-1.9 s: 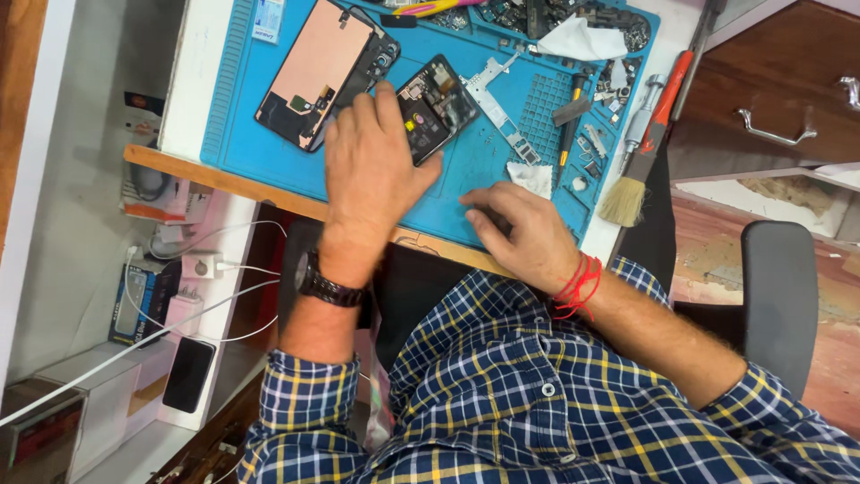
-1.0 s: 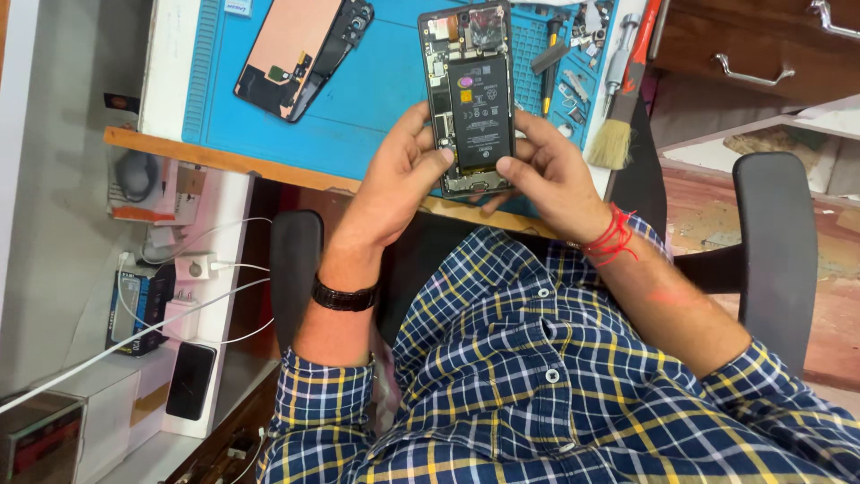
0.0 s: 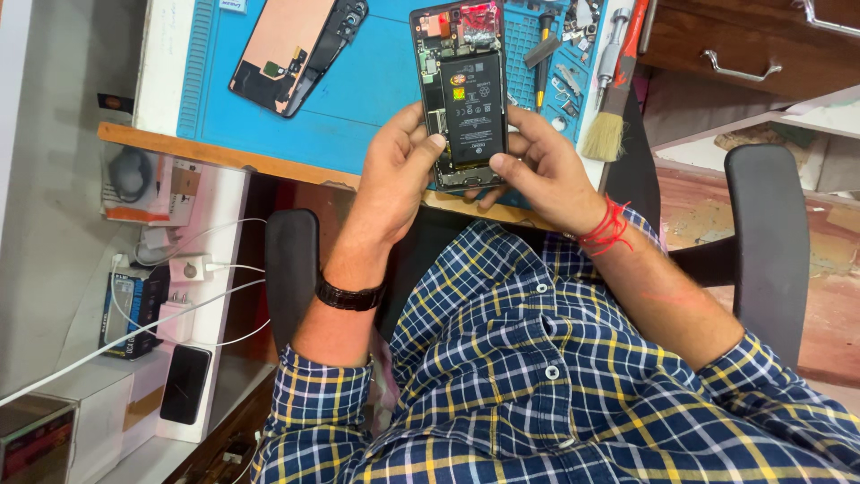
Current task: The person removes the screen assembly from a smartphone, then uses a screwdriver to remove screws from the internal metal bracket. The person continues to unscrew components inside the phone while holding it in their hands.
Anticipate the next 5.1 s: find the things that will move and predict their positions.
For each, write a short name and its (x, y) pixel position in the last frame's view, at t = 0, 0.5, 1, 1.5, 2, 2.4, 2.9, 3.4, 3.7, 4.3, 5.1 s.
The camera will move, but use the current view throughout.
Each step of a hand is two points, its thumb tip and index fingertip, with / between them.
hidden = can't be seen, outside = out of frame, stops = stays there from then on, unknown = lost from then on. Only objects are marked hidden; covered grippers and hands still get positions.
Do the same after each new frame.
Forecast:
opened smartphone body with battery: (461, 95) (462, 97) (462, 117) (463, 121) (472, 124) (471, 125) (418, 108) (351, 91) (362, 94) (379, 97) (418, 102)
silver metal bracket: (457, 20) (457, 20) (457, 20) (457, 20) (457, 20) (457, 20) (457, 20) (465, 52) (494, 13) (511, 31) (390, 102)
left hand: (441, 136)/(447, 97) (441, 137)/(446, 101) (444, 152)/(450, 117) (444, 152)/(451, 116) (447, 156)/(457, 121) (444, 155)/(456, 121) (389, 133)/(406, 106) (342, 120)/(339, 79) (353, 127)/(347, 74) (370, 121)/(368, 84) (378, 109)/(394, 76)
right hand: (497, 161)/(486, 102) (494, 158)/(487, 105) (487, 65)/(486, 48) (496, 75)/(498, 57) (518, 25)/(520, 23) (503, 18)/(503, 26) outside (482, 83)/(492, 69) (520, 44)/(518, 35) (539, 58)/(520, 59) (433, 163)/(423, 128)

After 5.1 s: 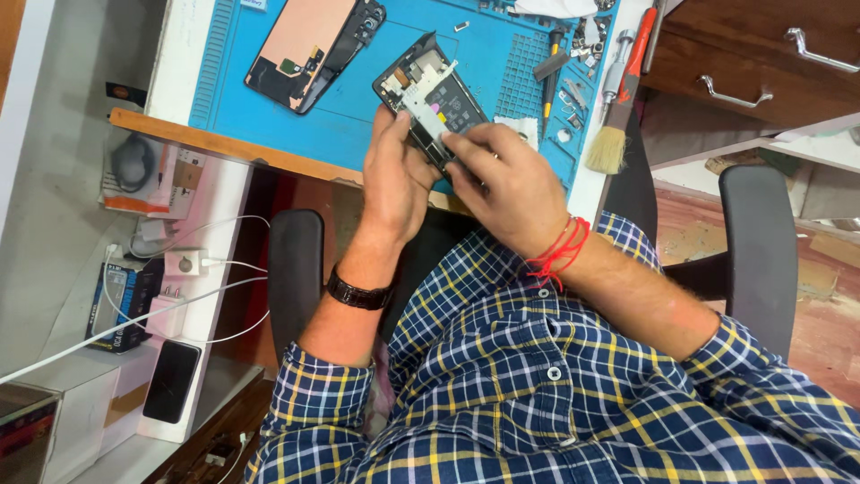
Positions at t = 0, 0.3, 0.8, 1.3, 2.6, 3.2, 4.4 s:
silver metal bracket: (425, 110) (422, 116) (423, 120) (421, 112) (407, 135) (410, 131) (425, 120)
left hand: (401, 116)/(417, 85) (400, 115)/(418, 87) (402, 118)/(420, 93) (416, 117)/(426, 103) (386, 109)/(399, 87) (395, 109)/(400, 87) (455, 141)/(439, 100)
right hand: (452, 171)/(446, 137) (446, 173)/(439, 138) (443, 178)/(436, 141) (445, 182)/(436, 144) (460, 192)/(462, 138) (453, 185)/(463, 135) (471, 175)/(482, 133)

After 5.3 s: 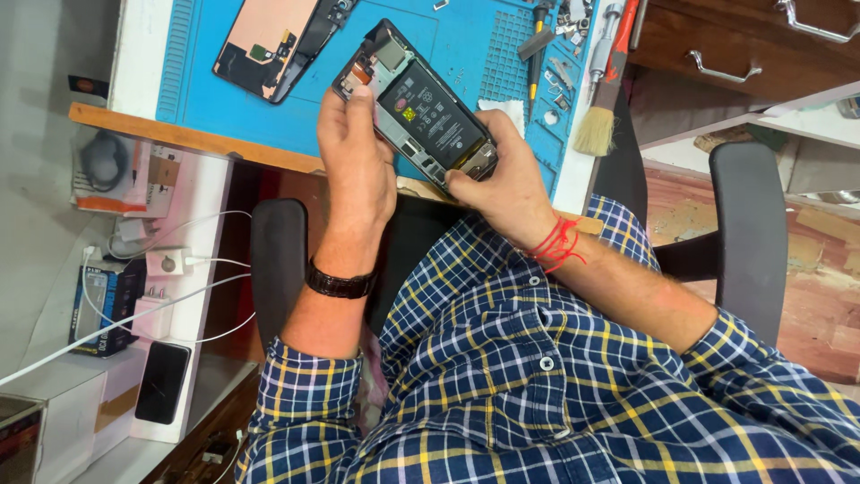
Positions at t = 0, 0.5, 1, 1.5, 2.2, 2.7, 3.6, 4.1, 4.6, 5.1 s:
opened smartphone body with battery: (417, 108) (413, 105) (422, 104) (414, 109) (389, 134) (413, 166) (420, 168) stops
silver metal bracket: (391, 124) (386, 122) (397, 121) (393, 123) (363, 143) (389, 170) (402, 169) stops
black and yellow screwdriver: (535, 58) (535, 58) (535, 58) (535, 58) (545, 34) (546, 33) (516, 25) (526, 19) (491, 33) (484, 47)
small gray rectangular plate: (536, 44) (536, 44) (536, 44) (536, 44) (537, 45) (518, 47) hidden hidden hidden hidden
left hand: (358, 87)/(372, 69) (351, 92)/(369, 64) (378, 93)/(377, 54) (373, 88)/(383, 56) (346, 101)/(395, 83) (377, 127)/(420, 116) (389, 126)/(431, 122) stops
right hand: (448, 174)/(460, 129) (449, 174)/(462, 128) (453, 177)/(463, 133) (448, 177)/(451, 131) (539, 61)/(552, 27) (554, 35)/outside (513, 41)/outside (516, 37)/outside (482, 59)/outside (473, 68)/outside

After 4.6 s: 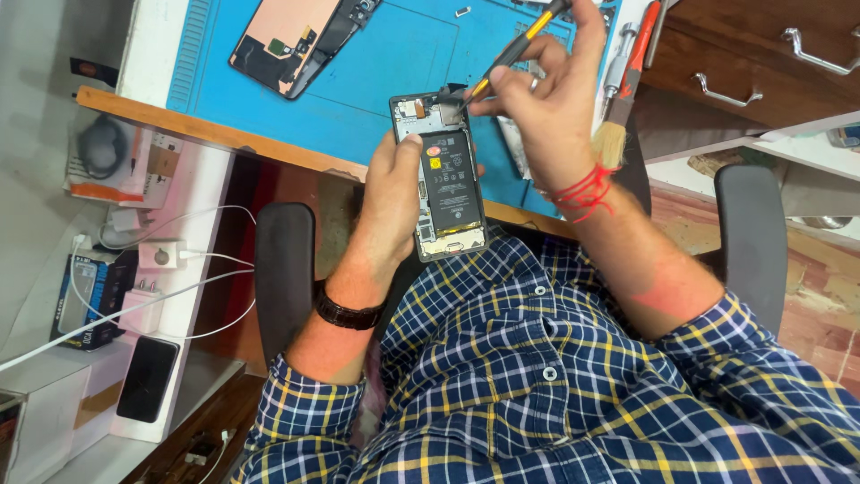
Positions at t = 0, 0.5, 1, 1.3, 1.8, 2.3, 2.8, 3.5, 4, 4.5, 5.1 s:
black and yellow screwdriver: (515, 50) (506, 63) (504, 62) (505, 60) (506, 73) (508, 74) (511, 81) (505, 59) stops
right hand: (502, 73)/outside (492, 81)/(560, 11) (492, 80)/(560, 9) (491, 81)/(563, 8) (489, 93)/(557, 11) (490, 86)/(501, 59) (492, 96)/(505, 65) (484, 79)/(585, 7) (479, 78)/(566, 7) stops

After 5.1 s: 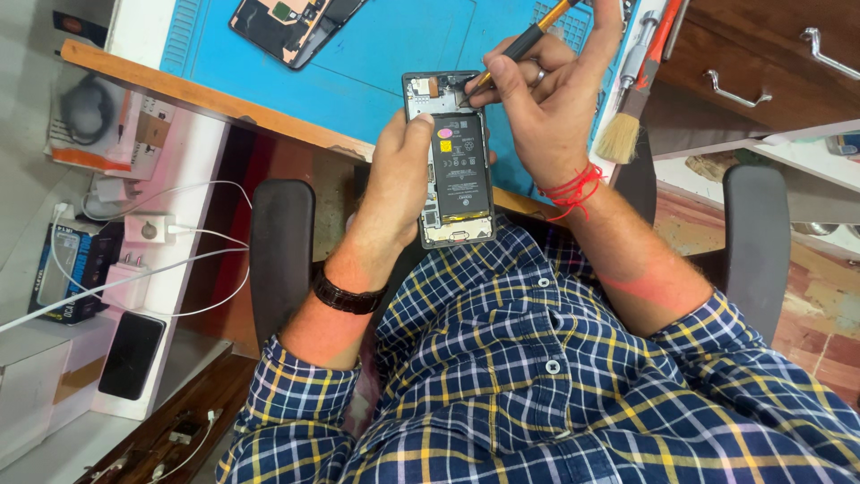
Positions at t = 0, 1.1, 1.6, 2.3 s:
black and yellow screwdriver: (524, 43) (482, 76) (492, 70) (506, 63)
right hand: (501, 62)/outside (481, 101)/(507, 43) (476, 93)/(526, 28) (483, 84)/(541, 17)

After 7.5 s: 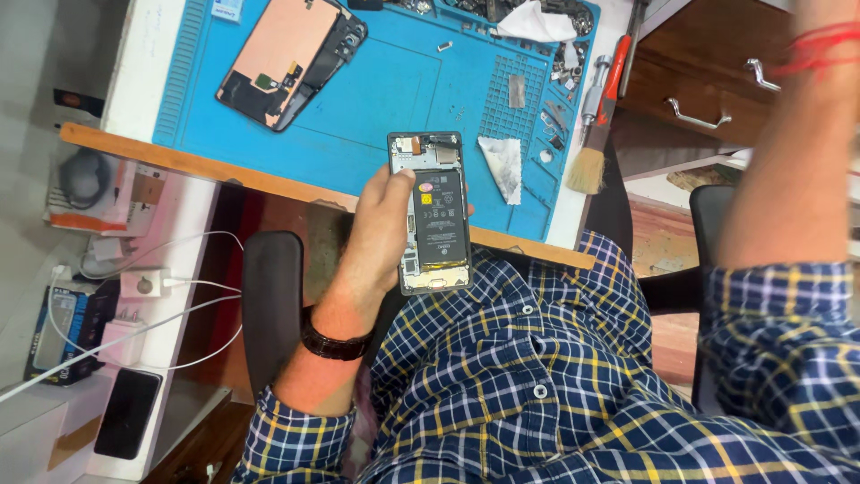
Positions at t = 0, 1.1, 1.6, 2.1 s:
black and yellow screwdriver: hidden (448, 90) (446, 82) (442, 161)
left hand: (407, 171)/(442, 166) (426, 170)/(448, 170) (418, 170)/(465, 184) (420, 168)/(447, 169)
right hand: (576, 23)/(571, 8) (449, 96)/(449, 82) (452, 90)/(461, 75) (451, 166)/(438, 150)

